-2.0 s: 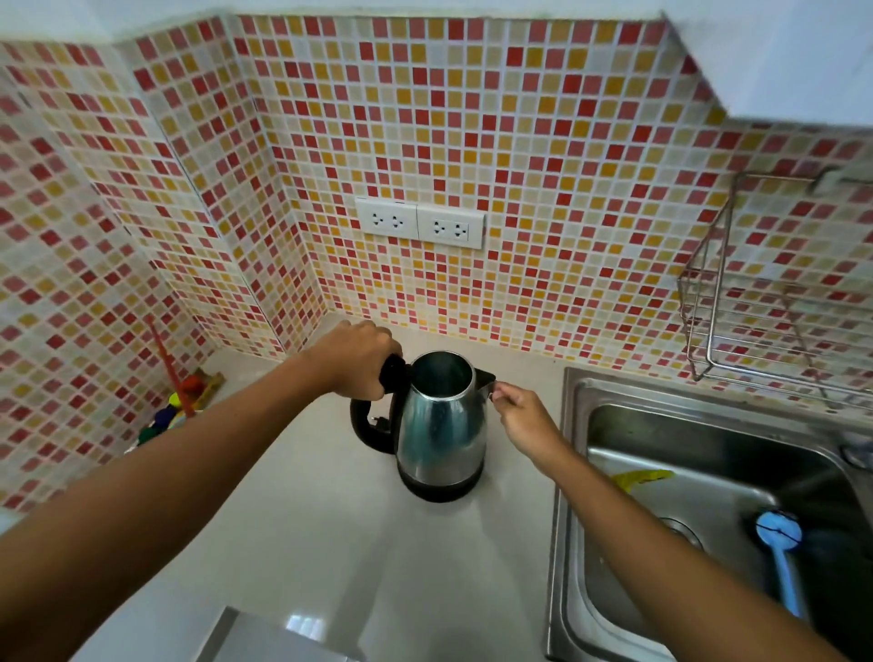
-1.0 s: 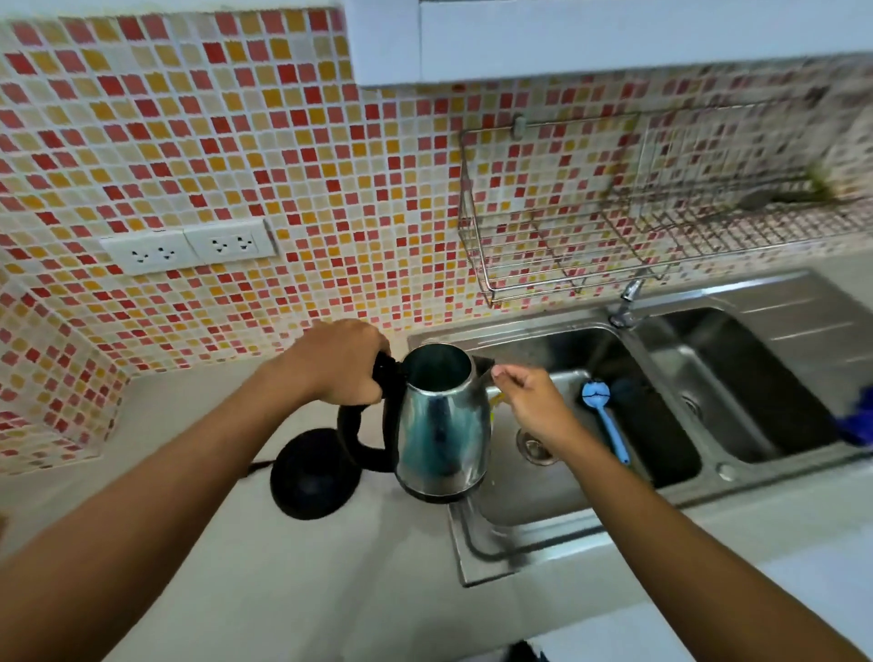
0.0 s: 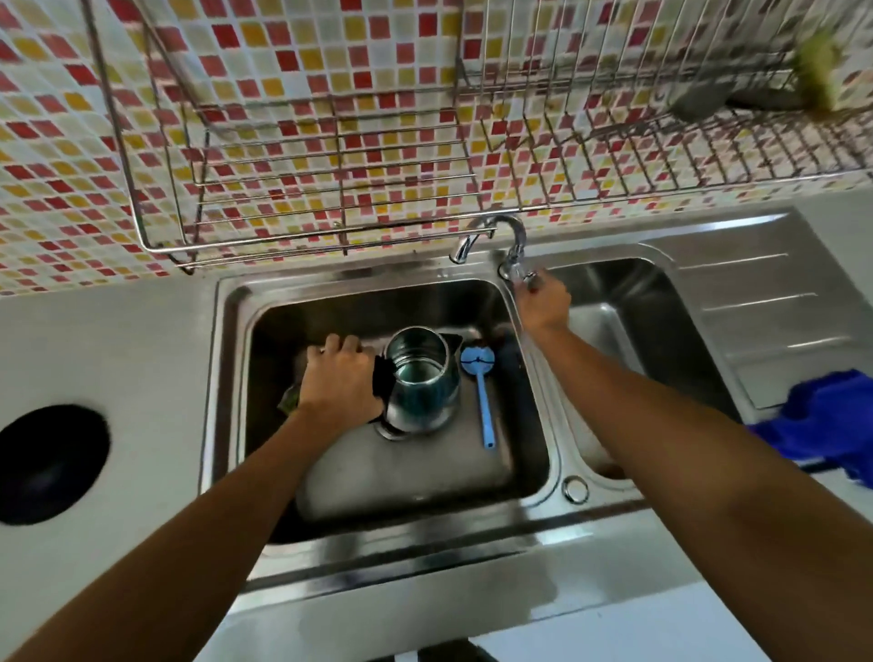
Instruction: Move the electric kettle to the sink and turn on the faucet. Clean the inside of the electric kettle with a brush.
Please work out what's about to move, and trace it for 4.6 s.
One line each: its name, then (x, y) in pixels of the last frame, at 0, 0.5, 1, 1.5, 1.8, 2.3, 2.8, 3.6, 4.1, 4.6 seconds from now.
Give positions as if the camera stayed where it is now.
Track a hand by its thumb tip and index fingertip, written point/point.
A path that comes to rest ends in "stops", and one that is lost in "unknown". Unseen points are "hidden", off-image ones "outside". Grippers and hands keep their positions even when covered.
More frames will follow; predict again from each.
stainless steel electric kettle: (417, 382) (435, 369) stops
blue scrubbing brush: (482, 384) (482, 384) (482, 384) (476, 378) (478, 371) (499, 323) (461, 354) (448, 358) (440, 361) (438, 351)
left hand: (380, 390)/(367, 357) (401, 384)/(385, 358) (406, 384)/(385, 364) (410, 383)/(386, 358) (414, 393)/(379, 353) (410, 388)/(388, 356) (421, 389)/(402, 360) stops
right hand: (521, 278)/(524, 278) (510, 274)/(512, 266) (507, 274)/(512, 264) (463, 435)/(460, 422) (466, 420)/(472, 405) (515, 344)/(516, 328) (478, 353)/(472, 346) (437, 361)/(439, 358) (446, 349)/(435, 353) (443, 351)/(444, 337)

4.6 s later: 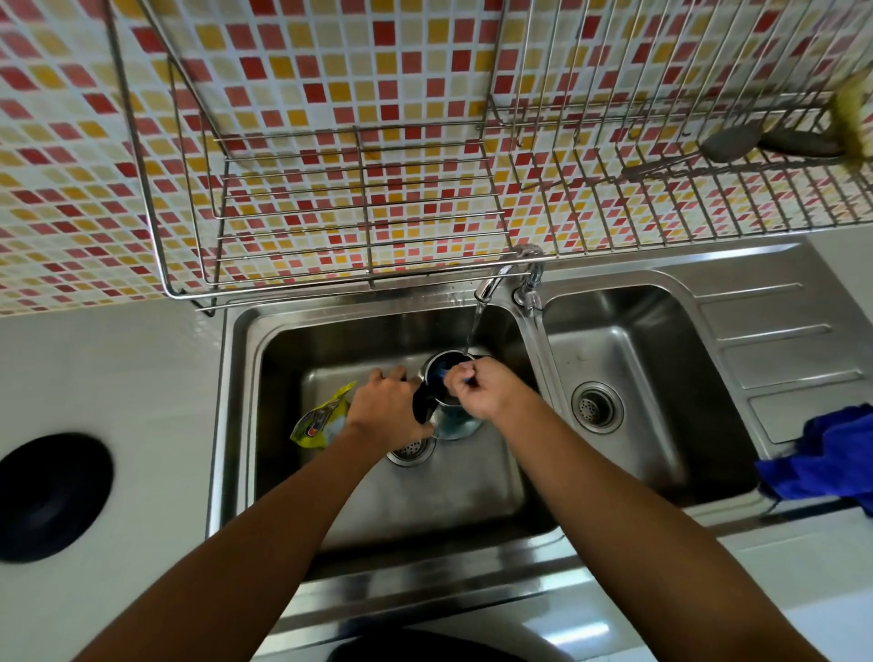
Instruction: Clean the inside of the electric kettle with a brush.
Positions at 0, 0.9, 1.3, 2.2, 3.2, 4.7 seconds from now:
blue scrubbing brush: (450, 378) (470, 378) (459, 387) hidden (463, 392) (475, 385)
right hand: (458, 383)/(460, 368) (460, 374)/(479, 368) (468, 395)/(464, 397) (457, 391)/(459, 395) (469, 389)/(463, 390) (461, 386)/(476, 375)

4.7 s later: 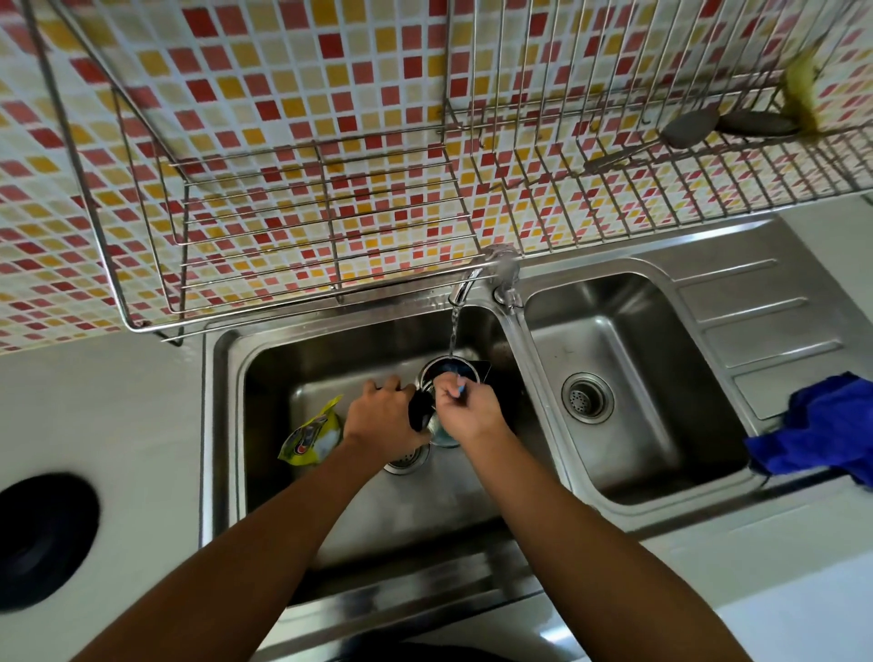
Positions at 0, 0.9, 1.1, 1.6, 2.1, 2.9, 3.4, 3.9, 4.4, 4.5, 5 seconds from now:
right hand: (446, 391)/(460, 379) (467, 392)/(463, 383) (453, 403)/(454, 402) (447, 403)/(452, 403) (458, 351)/(477, 365) (496, 326)/(508, 355) (455, 396)/(456, 386) (455, 386)/(455, 378) (447, 389)/(451, 378) (442, 388)/(447, 384) (496, 362)/(487, 368)

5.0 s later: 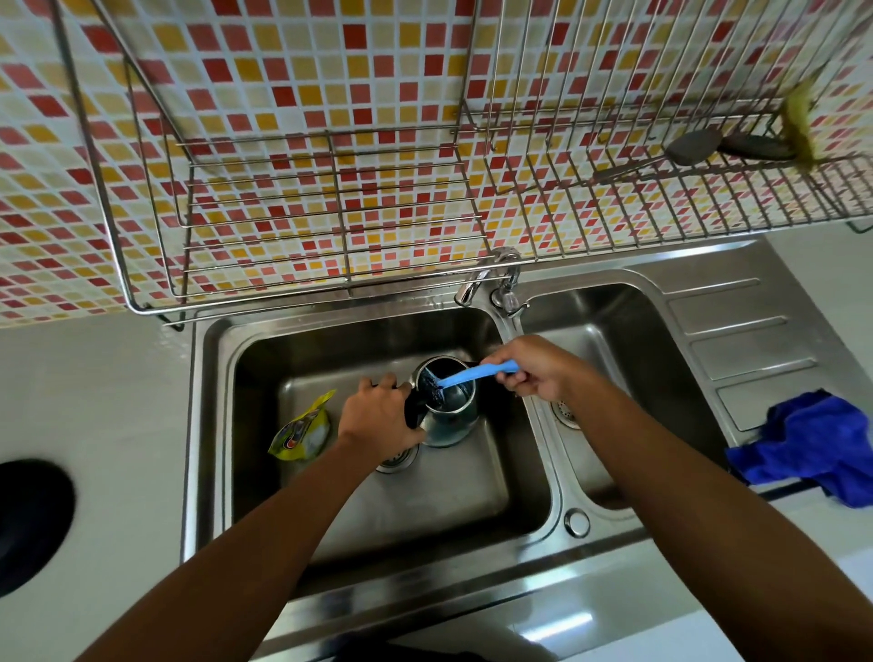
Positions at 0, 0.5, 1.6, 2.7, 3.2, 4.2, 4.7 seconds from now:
stainless steel electric kettle: (445, 403) (441, 403) (443, 403) (441, 404) (439, 402) (414, 405) (415, 408)
blue scrubbing brush: (464, 377) (449, 381) (453, 400) hidden (440, 391) (453, 388) (464, 391)
left hand: (425, 429)/(405, 391) (424, 430)/(403, 394) (427, 430)/(404, 395) (428, 431)/(404, 397) (415, 444)/(406, 386) (376, 450)/(377, 424) (373, 454)/(378, 415)
right hand: (495, 364)/(484, 370) (462, 388)/(464, 376) (465, 422)/(455, 416) (448, 395)/(461, 393) (471, 386)/(468, 391) (482, 420)/(477, 398) (487, 417)/(483, 397)

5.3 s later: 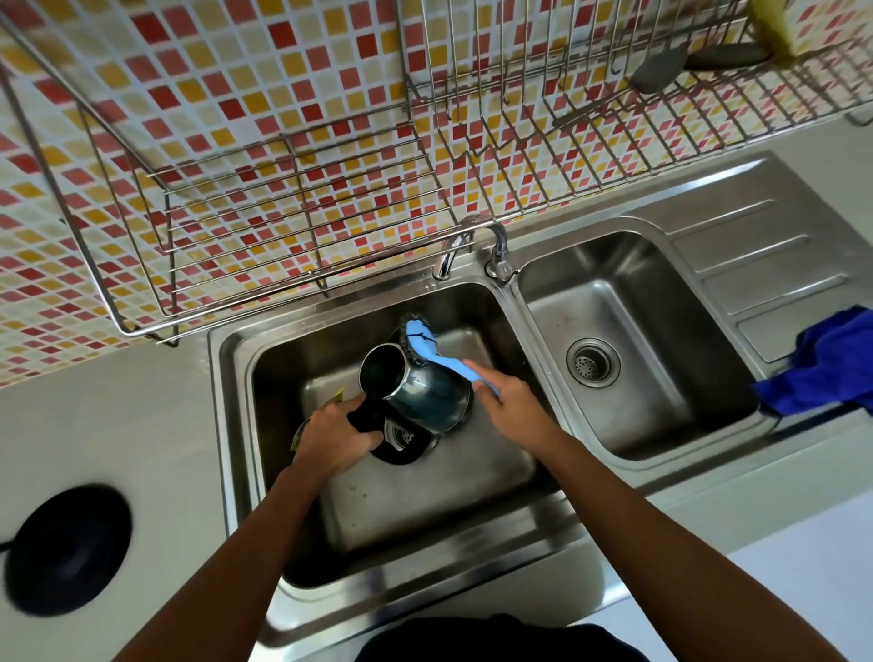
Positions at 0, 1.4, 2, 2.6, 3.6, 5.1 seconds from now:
stainless steel electric kettle: (417, 389) (412, 380) (417, 378) (407, 370) (405, 366) (413, 367)
blue scrubbing brush: (441, 358) (453, 375) (442, 387) (430, 380) (461, 391) (449, 370)
left hand: (377, 434)/(380, 395) (395, 414)/(393, 399) (395, 410)/(390, 409) (389, 402)/(379, 405) (386, 392)/(378, 393) (404, 401)/(395, 399)
right hand: (479, 387)/(470, 363) (458, 404)/(453, 379) (455, 427)/(460, 399) (433, 425)/(436, 393) (463, 417)/(463, 399) (462, 402)/(460, 371)

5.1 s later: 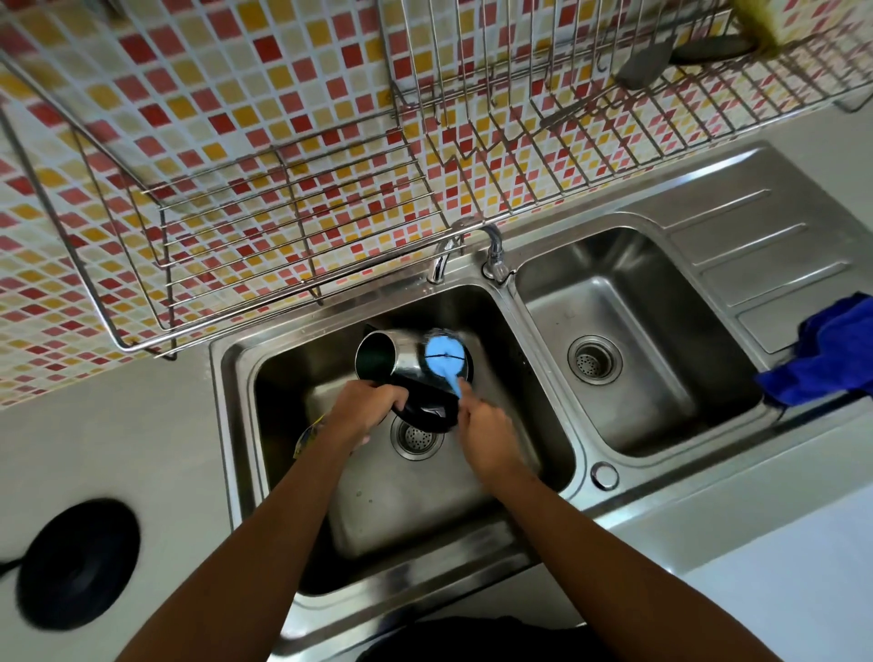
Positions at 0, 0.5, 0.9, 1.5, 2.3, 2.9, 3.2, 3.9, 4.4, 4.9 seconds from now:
stainless steel electric kettle: (412, 371) (411, 368) (408, 366) (407, 368) (412, 374) (409, 376) (411, 375) (419, 381) (419, 386) (428, 395)
blue scrubbing brush: (449, 373) (451, 372) (460, 388) (465, 389) (451, 376) (463, 379) (438, 390) (430, 376) (465, 362) (471, 356)
left hand: (404, 405)/(395, 403) (401, 402)/(392, 398) (395, 396)/(387, 395) (393, 401)/(386, 400) (401, 416)/(393, 421) (392, 420)/(387, 422) (392, 416)/(387, 419) (393, 426)/(394, 408) (386, 434)/(390, 401) (395, 445)/(392, 396)
right hand: (463, 404)/(460, 373) (454, 406)/(452, 375) (457, 417)/(459, 396) (468, 412)/(466, 395) (462, 407)/(457, 389) (478, 405)/(476, 390) (457, 421)/(454, 400) (465, 404)/(459, 386) (483, 385)/(477, 371) (485, 369)/(480, 358)

